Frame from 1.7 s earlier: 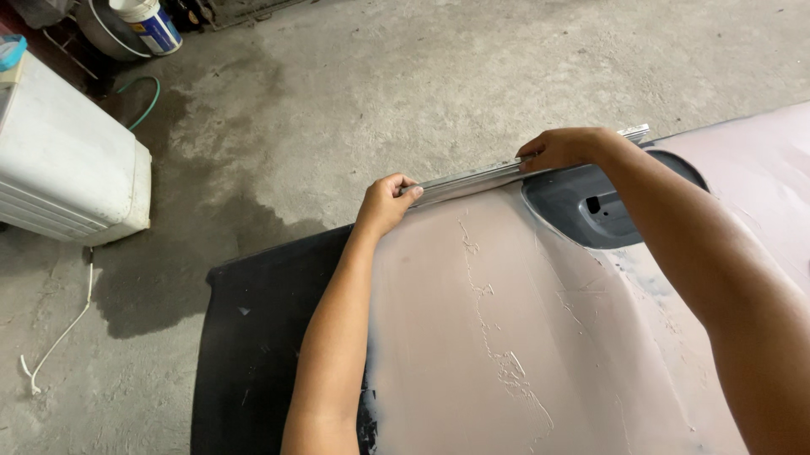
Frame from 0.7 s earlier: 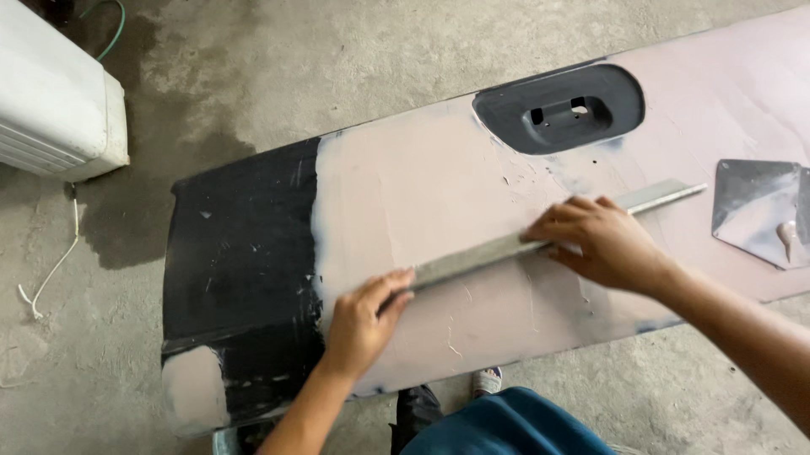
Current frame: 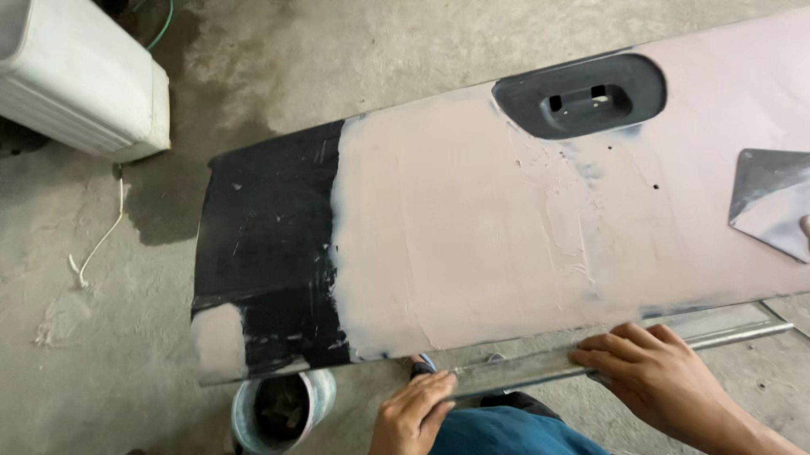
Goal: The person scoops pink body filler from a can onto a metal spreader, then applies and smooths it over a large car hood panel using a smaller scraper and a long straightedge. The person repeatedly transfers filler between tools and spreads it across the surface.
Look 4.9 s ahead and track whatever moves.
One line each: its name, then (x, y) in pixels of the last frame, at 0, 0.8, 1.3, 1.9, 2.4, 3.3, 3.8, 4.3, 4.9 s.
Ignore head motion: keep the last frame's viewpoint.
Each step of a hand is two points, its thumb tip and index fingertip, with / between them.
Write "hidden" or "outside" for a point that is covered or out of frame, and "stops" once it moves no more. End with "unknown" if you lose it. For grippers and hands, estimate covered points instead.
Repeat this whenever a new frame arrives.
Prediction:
long aluminum straightedge: (607, 354) (537, 35) (515, 45) (512, 47) (560, 120) (616, 342) (531, 135) (482, 56) (480, 83)
left hand: (450, 399)/(447, 380) (435, 73)/(432, 76) (419, 76)/(416, 80) (417, 85)/(415, 87) (452, 169)/(451, 157) (478, 379)/(482, 363) (408, 159)/(404, 157) (391, 85)/(390, 86) (387, 118)/(385, 118)
right hand: (592, 378)/(570, 349) (542, 55)/(538, 43) (520, 66)/(517, 55) (520, 69)/(516, 59) (572, 142)/(554, 131) (630, 366)/(598, 335) (543, 148)/(534, 137) (490, 73)/(492, 65) (498, 105)/(491, 100)

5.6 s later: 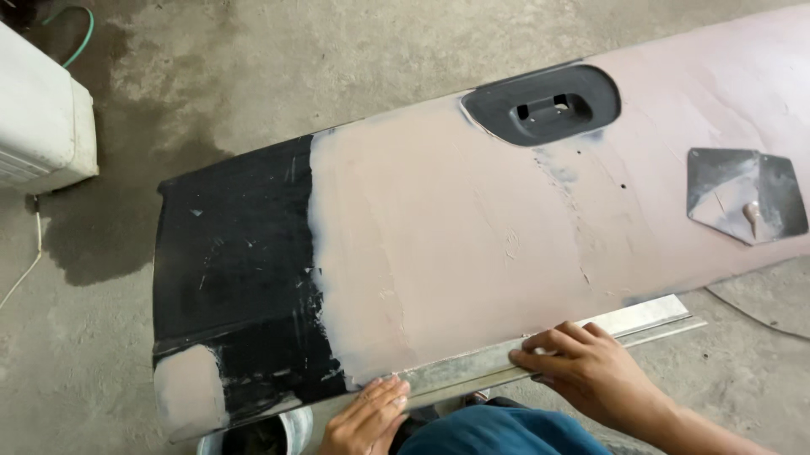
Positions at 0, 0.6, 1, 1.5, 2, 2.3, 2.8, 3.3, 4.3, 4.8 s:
long aluminum straightedge: (538, 354) (675, 399) outside outside outside outside outside stops
metal spreader plate with filler blob: (724, 193) (724, 193) (724, 193) (724, 193) (709, 197) (713, 193) (741, 174) (685, 279) (687, 221) (802, 236)
metal scraper with red smear: (783, 197) (783, 197) (783, 197) (783, 197) (783, 197) (783, 197) (756, 193) outside outside outside
left hand: (402, 412)/(401, 397) (551, 378)/(544, 327) (656, 183)/(660, 158) (692, 169)/(681, 145) (657, 177)/(662, 149) (659, 178)/(659, 150) (669, 158)/(652, 140) (605, 257)/(599, 241) (607, 217)/(602, 214) (701, 217)/(716, 212)
right hand: (538, 379)/(512, 353) (705, 432)/(680, 413) outside outside (805, 107)/(790, 96) outside (738, 197)/(746, 152) outside/(785, 193) outside outside

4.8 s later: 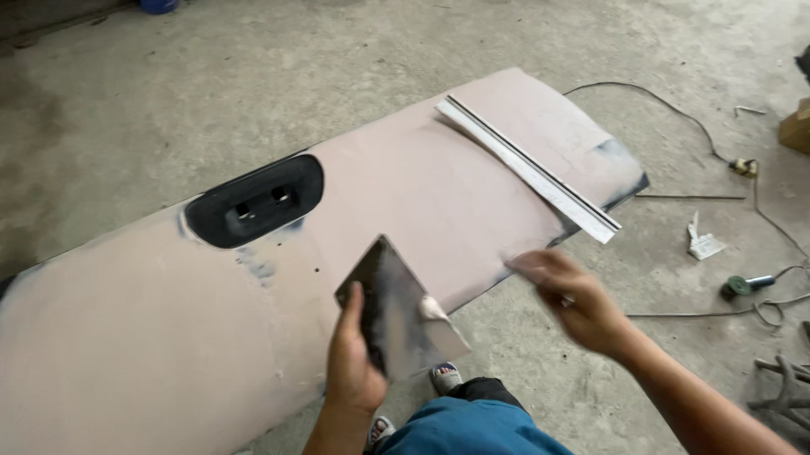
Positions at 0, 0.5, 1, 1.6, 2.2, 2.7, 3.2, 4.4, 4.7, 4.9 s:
long aluminum straightedge: (529, 166) (529, 166) (547, 160) (535, 171) (513, 177) (518, 191) stops
metal spreader plate with filler blob: (399, 310) (644, 252) (653, 235) (644, 233) (607, 234) (537, 278) (357, 441) outside outside outside
metal scraper with red smear: (538, 274) (710, 188) (615, 171) (545, 157) (501, 91) (516, 133) (442, 294) (260, 289) (217, 246) (207, 258)
left hand: (361, 293)/(391, 283) (575, 245)/(594, 247) (566, 251)/(575, 260) (564, 258)/(557, 253) (546, 266)/(541, 261) (451, 287)/(461, 279) (328, 332)/(359, 311) outside/(27, 426) outside outside
right hand: (549, 290)/(526, 272) (721, 195)/(702, 183) (610, 195)/(574, 175) (543, 184)/(518, 168) (501, 104)/(483, 91) (516, 140)/(506, 133) (430, 272)/(437, 283) (306, 291)/(264, 283) (264, 240)/(240, 239) (261, 247)/(242, 245)

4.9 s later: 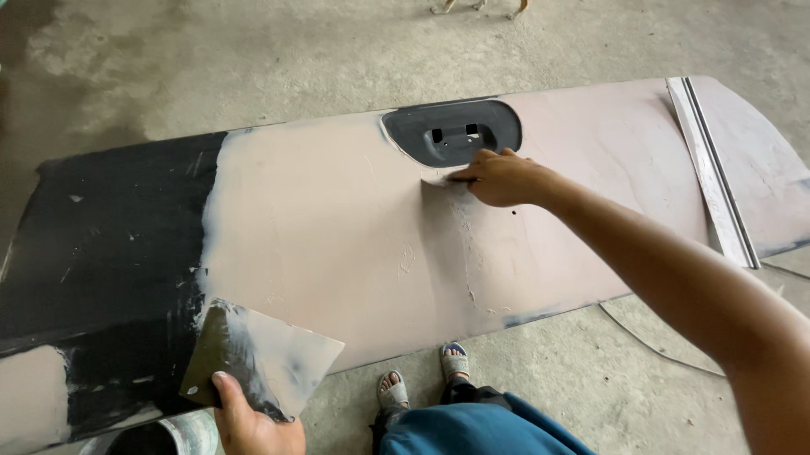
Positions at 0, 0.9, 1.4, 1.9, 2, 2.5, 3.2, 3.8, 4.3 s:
metal spreader plate with filler blob: (261, 361) (349, 308) (515, 360) (479, 293) (479, 288) (545, 352) (457, 310) (413, 334) (248, 334)
metal scraper with red smear: (449, 181) (549, 337) (580, 351) (570, 348) (539, 350) (594, 254) (564, 350) (509, 286) (489, 175)
left hand: (218, 373)/(240, 344) (313, 311)/(327, 286) (507, 313)/(529, 323) (450, 276)/(487, 275) (459, 277)/(497, 278) (521, 311)/(546, 319) (421, 294)/(441, 289) (397, 329)/(411, 345) (217, 360)/(227, 324)
right hand: (484, 181)/(450, 177) (571, 361)/(527, 321) (578, 332)/(573, 299) (564, 362)/(579, 344) (543, 376)/(538, 368) (602, 251)/(588, 224) (582, 354)/(559, 298) (541, 320)/(494, 295) (505, 200)/(468, 183)

